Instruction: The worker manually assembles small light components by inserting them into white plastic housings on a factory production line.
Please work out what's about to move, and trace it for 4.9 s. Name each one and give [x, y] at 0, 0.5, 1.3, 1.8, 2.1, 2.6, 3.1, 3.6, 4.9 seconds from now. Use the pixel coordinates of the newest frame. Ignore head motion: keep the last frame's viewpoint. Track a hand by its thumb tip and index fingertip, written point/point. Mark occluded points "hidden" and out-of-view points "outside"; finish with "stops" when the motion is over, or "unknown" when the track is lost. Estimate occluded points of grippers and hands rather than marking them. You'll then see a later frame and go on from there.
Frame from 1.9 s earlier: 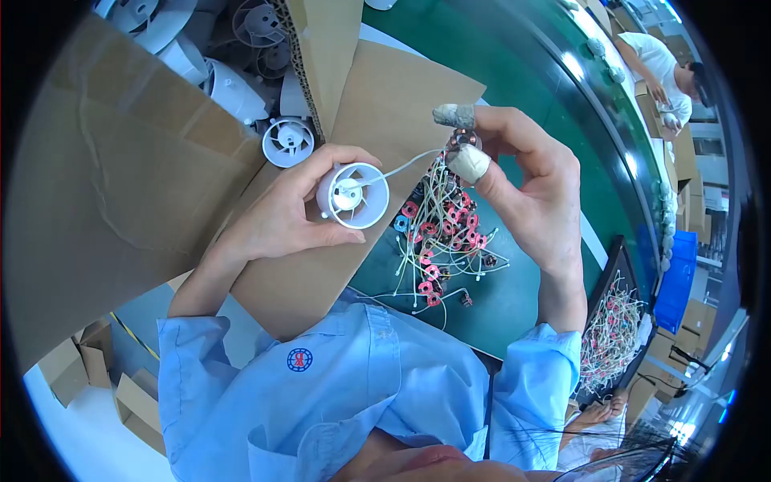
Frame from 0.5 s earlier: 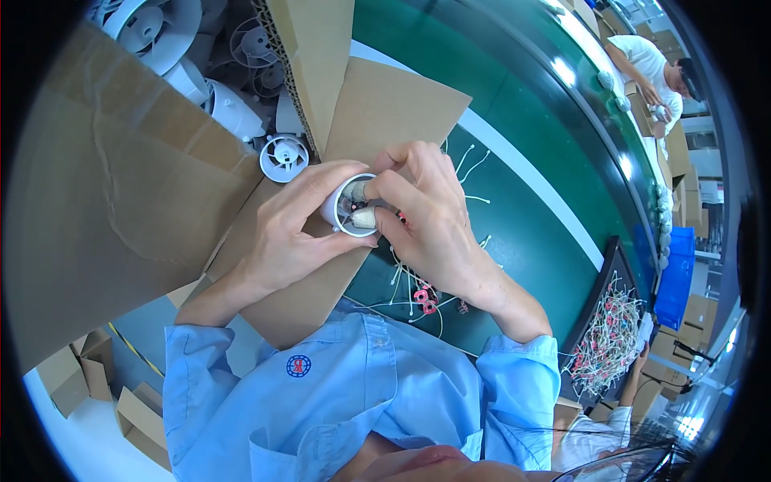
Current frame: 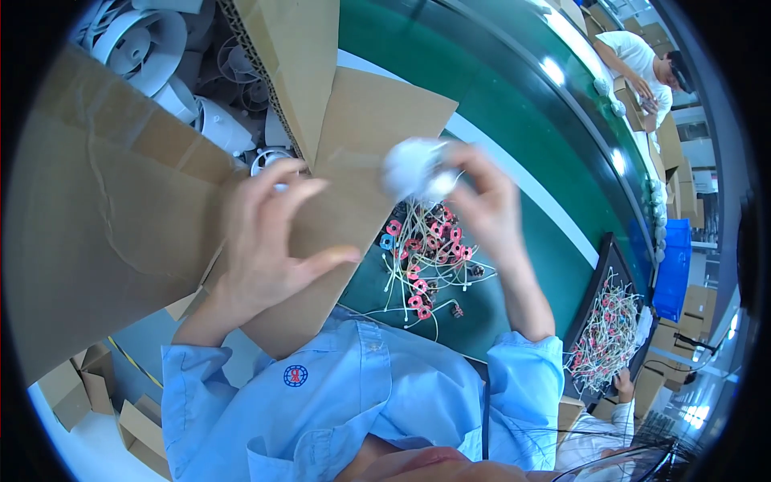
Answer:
white plastic housing: [418, 170] [515, 115] stops
white plastic housing: [272, 163] [278, 160] [319, 221] [343, 216] [330, 220] [324, 227] [327, 221] stops
small coil component with white wire: [436, 177] [519, 117] stops
small coil component with white wire: hidden hidden [493, 194] [553, 218] [524, 201] [461, 143] [372, 143] [351, 146] [372, 210]
left hand: [332, 240]/[321, 181] [288, 197]/[296, 165] [328, 244]/[326, 190] [363, 252]/[361, 179] [352, 269]/[355, 183] [339, 269]/[354, 186] [334, 261]/[352, 189] [335, 260]/[346, 180] [339, 252]/[333, 173]
right hand: [434, 183]/[436, 169] [472, 145]/[467, 132] [496, 197]/[482, 170] [575, 236]/[543, 175] [562, 213]/[503, 160] [520, 145]/[452, 105] [403, 137]/[357, 111] [377, 148]/[343, 120] [381, 233]/[360, 205]

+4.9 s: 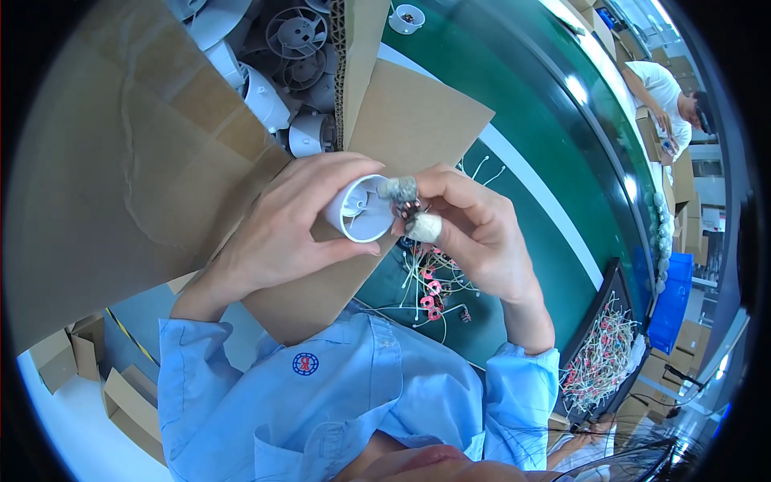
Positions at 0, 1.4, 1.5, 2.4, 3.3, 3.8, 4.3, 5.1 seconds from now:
white plastic housing: [360, 208] [361, 215] [362, 214] [503, 150] [415, 19] stops
white plastic housing: [311, 134] [311, 134] [311, 134] [311, 134] [336, 210] [333, 203] [363, 203] [352, 206]
small coil component with white wire: [408, 208] [372, 217] [370, 216] hidden [416, 18] stops
small coil component with white wire: hidden hidden hidden hidden hidden [509, 176] [553, 201] [442, 207]
left hand: [365, 246]/[371, 166] [376, 247]/[384, 173] [375, 247]/[380, 174] [334, 216]/[331, 166] [337, 240]/[337, 183] [347, 249]/[335, 161] [353, 237]/[368, 159] [371, 257]/[380, 178]
right hand: [412, 233]/[396, 203] [394, 225]/[379, 205] [394, 219]/[379, 199] [511, 161]/[509, 146] [459, 177]/[451, 160] [504, 191]/[505, 165] [550, 215]/[562, 177] [451, 229]/[448, 217]

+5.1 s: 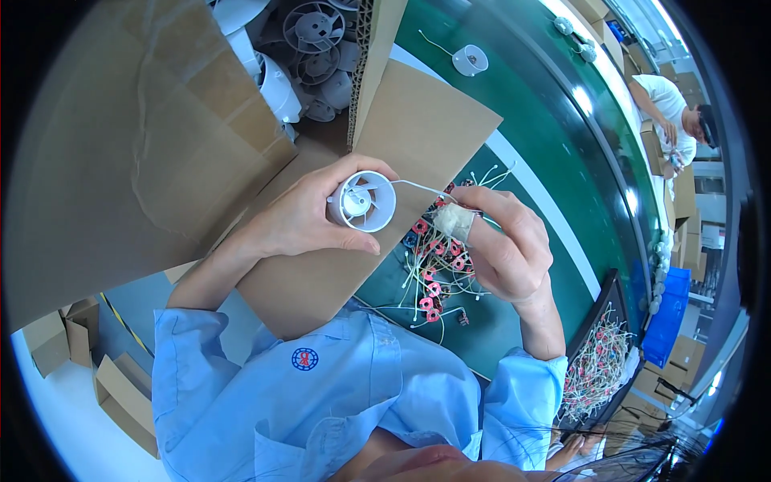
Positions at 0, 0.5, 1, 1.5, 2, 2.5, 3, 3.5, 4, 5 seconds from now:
white plastic housing: [363, 201] [359, 202] [372, 213] [391, 217] [406, 215] [397, 213] [388, 199] [538, 136] [536, 114] [475, 53]
small coil component with white wire: [451, 207] [445, 211] [438, 215] [432, 219] [416, 220] [398, 216] [384, 196] hidden hidden [477, 53]
left hand: [378, 254]/[391, 177] [374, 250]/[386, 184] [375, 261]/[393, 195] [382, 252]/[406, 191] [385, 241]/[413, 172] [385, 234]/[401, 175] [384, 223]/[392, 162] [308, 145]/[317, 91] [275, 26]/outside [308, 107]/[329, 71]
right hand: [458, 229]/[456, 216] [446, 267]/[440, 253] [438, 269]/[435, 252] [433, 246]/[420, 219] [421, 230]/[426, 208] [411, 220]/[409, 206] [393, 208]/[399, 190] [539, 146]/[539, 140] [540, 121]/[545, 116] [472, 211]/[478, 198]

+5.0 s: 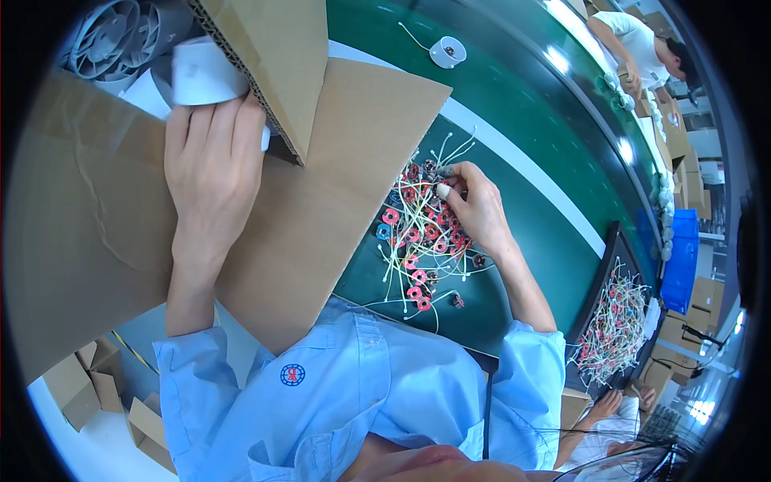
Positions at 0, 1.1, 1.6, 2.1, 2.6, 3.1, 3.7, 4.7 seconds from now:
white plastic housing: hidden [273, 196] [367, 192] [414, 181] [355, 235] [303, 164] [288, 177] [262, 139]
white plastic housing: [208, 71] [252, 136] stops
small coil component with white wire: [449, 182] [530, 171] [490, 187] [501, 146] [538, 170] [444, 140] [365, 131] [334, 158]
left hand: [242, 128]/[249, 91] [320, 230]/[301, 175] [370, 257]/[374, 188] [388, 265]/[407, 206] [388, 266]/[399, 195] [357, 242]/[365, 174] [353, 243]/[364, 176] [343, 216]/[340, 145]
right hand: [445, 188]/[449, 174] [535, 187]/[528, 164] [489, 203]/[470, 176] [497, 181]/[477, 151] [556, 183]/[526, 142] [482, 149]/[452, 130] [404, 148]/[388, 122] [383, 185]/[365, 160]

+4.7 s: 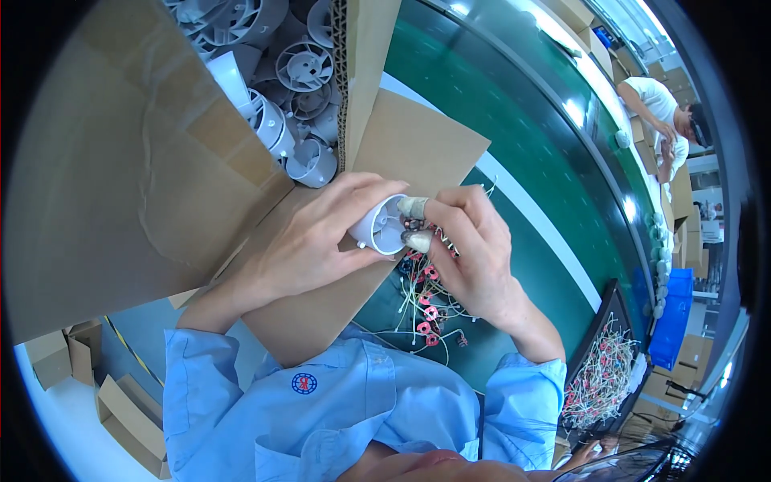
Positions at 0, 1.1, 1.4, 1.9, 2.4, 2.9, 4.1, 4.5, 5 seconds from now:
white plastic housing: [381, 223] [399, 210] [398, 209] [529, 152] [523, 128] stops
white plastic housing: [311, 163] [311, 163] [311, 163] [313, 156] [340, 216] [347, 221] [372, 222] [361, 227] [357, 213]
small coil component with white wire: [414, 224] [387, 211] [387, 209] [469, 160] [527, 128] stops
small coil component with white wire: hidden hidden hidden hidden hidden [476, 223] [516, 165] [466, 148] [465, 152]
left hand: [386, 254]/[399, 187] [379, 241]/[386, 182] [380, 237]/[385, 178] [310, 187]/[305, 155] [340, 242]/[332, 229] [344, 253]/[346, 224] [366, 269]/[395, 191] [366, 279]/[385, 198] [365, 260]/[374, 181]
right hand: [429, 232]/[422, 209] [399, 221]/[395, 204] [390, 221]/[388, 203] [533, 157]/[534, 150] [467, 212]/[454, 199] [478, 229]/[469, 210] [555, 191]/[503, 130] [500, 170]/[456, 114] [466, 173]/[459, 128]

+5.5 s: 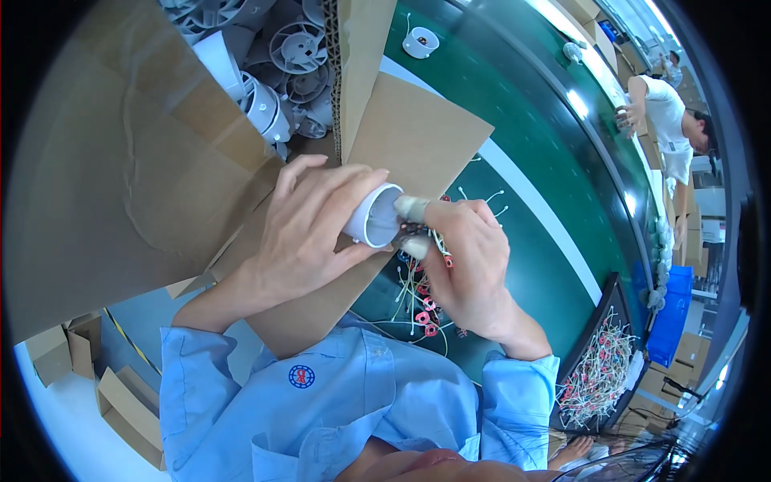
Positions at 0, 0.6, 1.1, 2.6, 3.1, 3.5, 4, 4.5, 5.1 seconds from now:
white plastic housing: [375, 216] [375, 218] [378, 218] [496, 113] stops
white plastic housing: hidden hidden hidden hidden [316, 186] [357, 225] [359, 226] [355, 215] [361, 228]
small coil component with white wire: [413, 229] [375, 219] [375, 213] [504, 105] stops
small coil component with white wire: hidden hidden hidden [467, 208] [550, 229] [503, 222] [474, 221] [439, 213] [397, 229]
left hand: [370, 240]/[379, 178] [375, 244]/[381, 182] [378, 240]/[382, 183] [294, 117]/[297, 96] [316, 210]/[317, 200] [356, 263]/[358, 233] [370, 257]/[373, 189] [375, 252]/[364, 174] [370, 255]/[376, 180]
right hand: [425, 232]/[420, 203] [397, 231]/[389, 210] [385, 229]/[384, 211] [467, 216]/[466, 196] [551, 237]/[538, 210] [509, 230]/[500, 187] [471, 225]/[477, 186] [437, 211]/[440, 187] [392, 254]/[382, 223]

